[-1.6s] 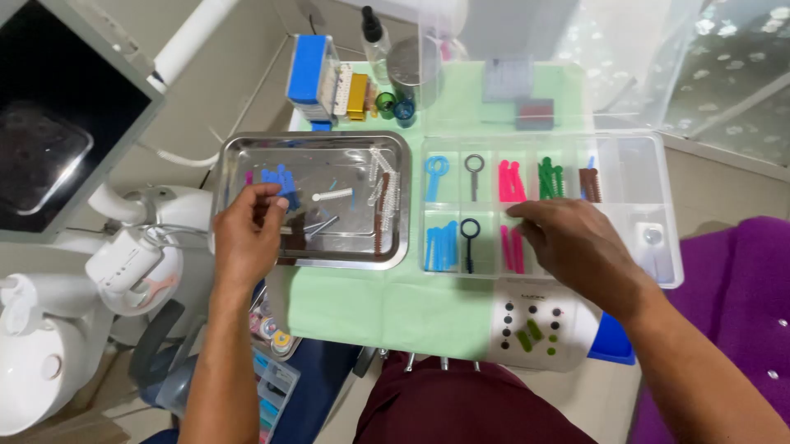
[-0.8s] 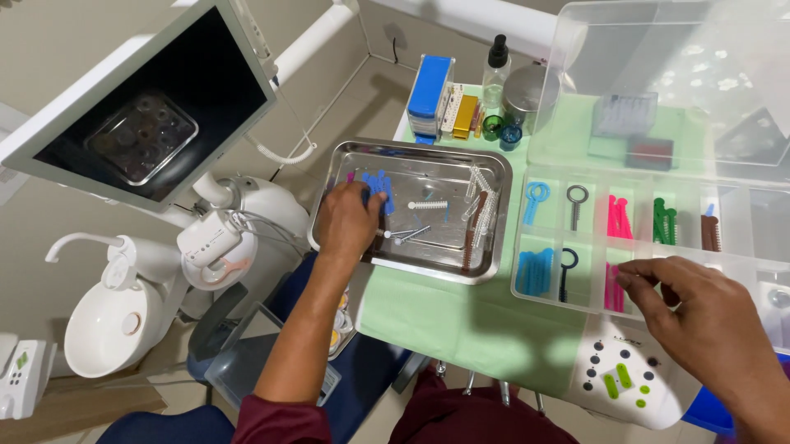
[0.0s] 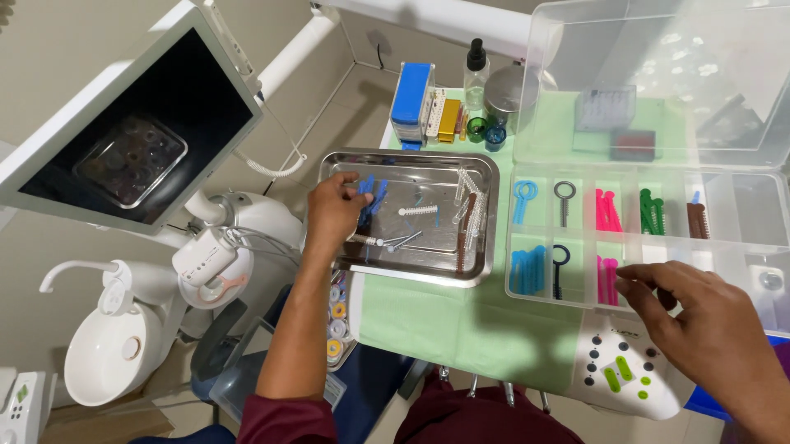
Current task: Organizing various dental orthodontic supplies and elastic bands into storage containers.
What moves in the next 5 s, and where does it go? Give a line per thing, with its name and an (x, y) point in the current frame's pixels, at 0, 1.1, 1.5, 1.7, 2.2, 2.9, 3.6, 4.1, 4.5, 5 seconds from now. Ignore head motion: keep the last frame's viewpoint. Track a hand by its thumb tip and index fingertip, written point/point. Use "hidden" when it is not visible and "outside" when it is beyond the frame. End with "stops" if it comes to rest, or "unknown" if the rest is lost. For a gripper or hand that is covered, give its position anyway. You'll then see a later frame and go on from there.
bunch of blue ligature tie sticks: (367, 191) (572, 237) (656, 242) (654, 234) (600, 229) (631, 243) (606, 233) (635, 247) (612, 241) (602, 238)
blue ligature tie stick: hidden hidden (732, 243) outside (720, 277) stops
blue ligature tie stick: hidden hidden hidden hidden hidden (680, 248) (679, 270) stops
blue ligature tie stick: hidden hidden hidden hidden hidden hidden hidden hidden (702, 249) (697, 275)
left hand: (368, 197)/(356, 175) (580, 228)/(577, 204) (677, 235)/(680, 213) (679, 227)/(678, 203) (621, 217)/(612, 198) (654, 237)/(654, 218) (627, 227)/(624, 200) (656, 241)/(653, 211) (630, 230)/(634, 205) (622, 227)/(624, 206)
right hand: (627, 288)/(626, 275) (598, 220)/(593, 217) (736, 218)/(714, 215) outside/(771, 220) (709, 253)/(707, 234) (687, 226)/(687, 233) (703, 240)/(691, 239) (692, 227)/(684, 230) (700, 224)/(698, 240) (712, 244)/(709, 245)

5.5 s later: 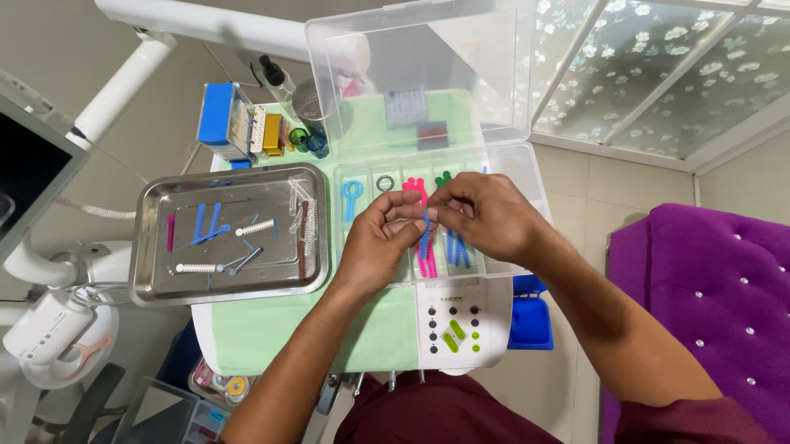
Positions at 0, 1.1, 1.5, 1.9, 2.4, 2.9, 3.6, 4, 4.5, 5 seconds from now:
bunch of blue ligature tie sticks: (425, 236) (457, 238) (457, 238) (457, 238) (457, 238) (457, 238) (457, 238) (457, 238) hidden hidden
bunch of blue ligature tie sticks: (209, 224) (209, 224) (209, 224) (209, 224) (209, 224) (209, 224) (217, 217) (221, 217) (261, 214) (341, 231)
left hand: (421, 224)/(419, 197) (313, 204)/(309, 190) (177, 228)/(172, 217) (186, 246)/(175, 232) (182, 232)/(177, 233) (192, 232)/(191, 223) (217, 229)/(208, 217) (210, 229)/(209, 229) (263, 228)/(272, 227) (340, 248)/(346, 244)
right hand: (433, 215)/(437, 204) (472, 209)/(471, 219) (437, 216)/(441, 212) (395, 239)/(408, 236) (382, 257)/(398, 256) (389, 269)/(403, 265) (411, 275)/(421, 268) (418, 273)/(423, 263) (373, 248)/(377, 246) (339, 224)/(340, 210)

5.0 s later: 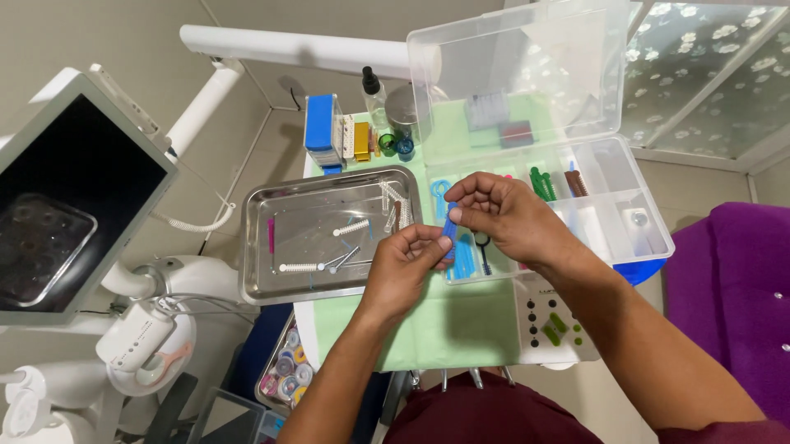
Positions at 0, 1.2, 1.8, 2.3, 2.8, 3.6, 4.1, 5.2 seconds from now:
bunch of blue ligature tie sticks: (451, 224) (475, 200) (502, 248) (508, 257) (508, 230) (519, 223) (524, 220) (506, 211)
left hand: (447, 242)/(449, 239) (471, 215)/(477, 211) (497, 268)/(504, 261) (502, 278)/(511, 271) (503, 250)/(506, 236) (514, 244)/(517, 229) (519, 240)/(515, 221) (508, 232)/(514, 229)
right hand: (452, 217)/(448, 204) (492, 182)/(487, 168) (520, 227)/(518, 209) (527, 232)/(522, 213) (525, 201)/(524, 191) (540, 195)/(534, 185) (549, 198)/(543, 177) (566, 203)/(568, 182)

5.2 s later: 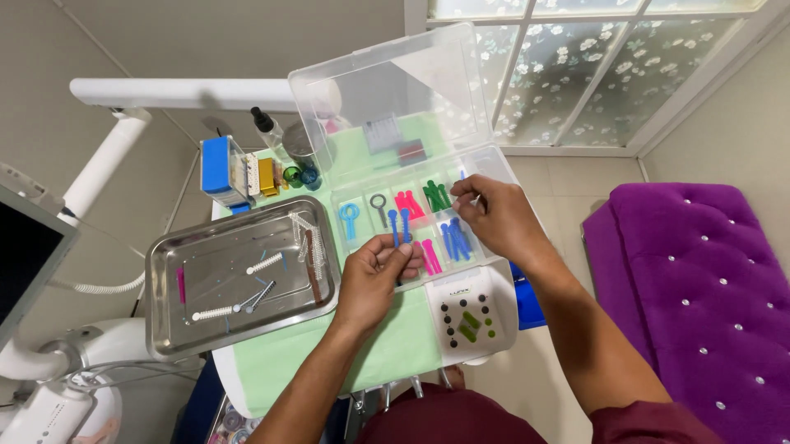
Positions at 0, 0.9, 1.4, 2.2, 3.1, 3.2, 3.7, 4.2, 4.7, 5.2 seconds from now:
bunch of blue ligature tie sticks: (400, 227) (410, 221) (443, 228) hidden (460, 234) stops
white ligature tie stick: (264, 264) (264, 264) (264, 264) (264, 264) (264, 264) (254, 259) (261, 260) (269, 260) (330, 248) (406, 208)
white ligature tie stick: (212, 313) (212, 313) (212, 313) (212, 313) (191, 312) (192, 311) (177, 302) (214, 259) (299, 222) (393, 201)
left hand: (407, 247)/(414, 242) (430, 238)/(431, 231) (451, 250)/(452, 241) (152, 263)/(165, 251) (193, 316)/(196, 305) (196, 318)/(196, 308) (189, 305)/(181, 302) (221, 258)/(220, 244) (317, 237)/(323, 223) (401, 224)/(394, 192)
right hand: (455, 211)/(454, 192) (453, 208)/(454, 206) (445, 203)/(444, 214) (396, 229)/(384, 219) (268, 252)/(266, 246) (249, 255)/(250, 250) (248, 259)/(248, 259) (246, 248)/(244, 240) (324, 230)/(319, 225) (416, 194)/(415, 188)

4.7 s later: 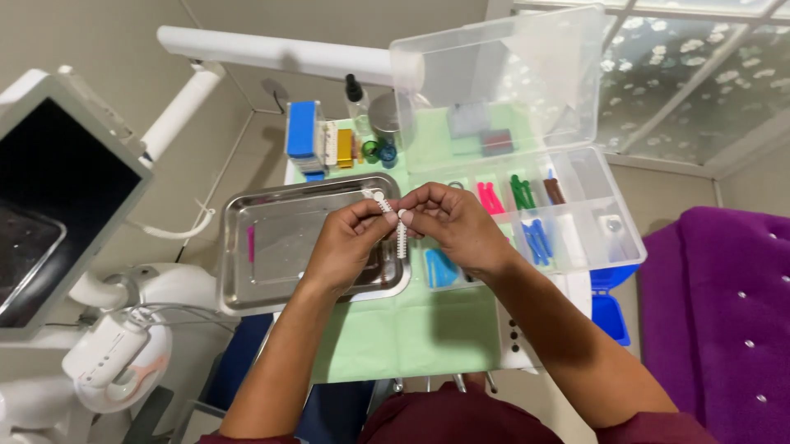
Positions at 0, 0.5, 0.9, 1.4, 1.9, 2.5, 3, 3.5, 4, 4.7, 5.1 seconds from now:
white ligature tie stick: (402, 234) (484, 205) (498, 196) (558, 166) (567, 164) (522, 171) (486, 177) (584, 160) (573, 185) (577, 179) (577, 179)
white ligature tie stick: (384, 205) (476, 198) (430, 172) (409, 196) (425, 200) (422, 206) (506, 230) (450, 223) (500, 219) (572, 181) (572, 181)
left hand: (394, 222)/(399, 208) (484, 221)/(478, 186) (442, 196)/(431, 164) (414, 203)/(409, 190) (429, 201)/(423, 190) (427, 206)/(423, 195) (508, 244)/(504, 232) (458, 222)/(452, 212) (510, 220)/(502, 208) (578, 196)/(568, 178) (524, 189)/(518, 176)
right hand: (406, 216)/(399, 210) (505, 192)/(504, 185) (522, 173)/(519, 167) (588, 140)/(584, 137) (592, 138)/(592, 133) (501, 156)/(500, 151) (495, 154)/(496, 142) (602, 134)/(603, 126) (598, 149)/(595, 139) (606, 152)/(604, 157) (591, 155)/(589, 156)

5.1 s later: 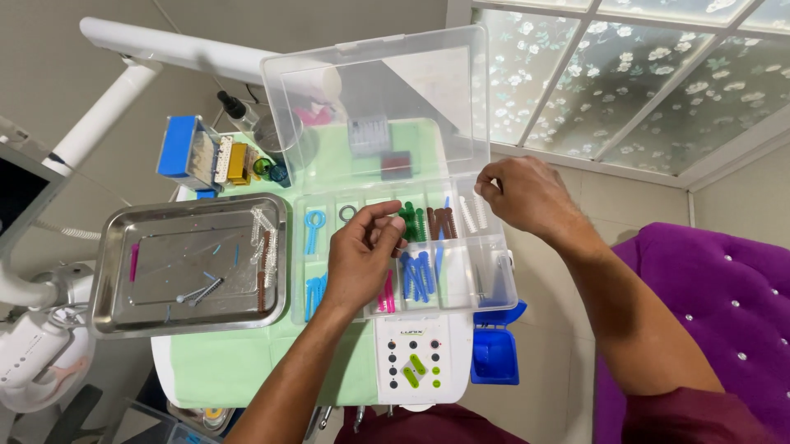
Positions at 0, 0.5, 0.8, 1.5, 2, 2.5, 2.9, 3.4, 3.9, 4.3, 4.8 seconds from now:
bunch of grey ligature tie sticks: (201, 291) (201, 291) (201, 291) (164, 269) (232, 252) (265, 252) (282, 249) (281, 252) (285, 254) (239, 267) (300, 274)
left hand: (399, 223)/(400, 207) (269, 247)/(276, 242) (179, 277)/(172, 265) (189, 282)/(183, 254) (240, 251)/(246, 239) (281, 257)/(292, 237) (292, 258)/(303, 232) (288, 260)/(300, 237) (299, 269)/(303, 239) (253, 280)/(246, 253) (304, 285)/(295, 255)
right hand: (480, 186)/(482, 186) (476, 210)/(489, 210) (455, 222)/(464, 214) (239, 286)/(252, 281) (258, 252)/(264, 247) (278, 238)/(281, 238) (298, 238)/(302, 240) (302, 239)/(305, 240) (306, 238)/(307, 240) (453, 231)/(444, 237) (384, 243)/(383, 240)

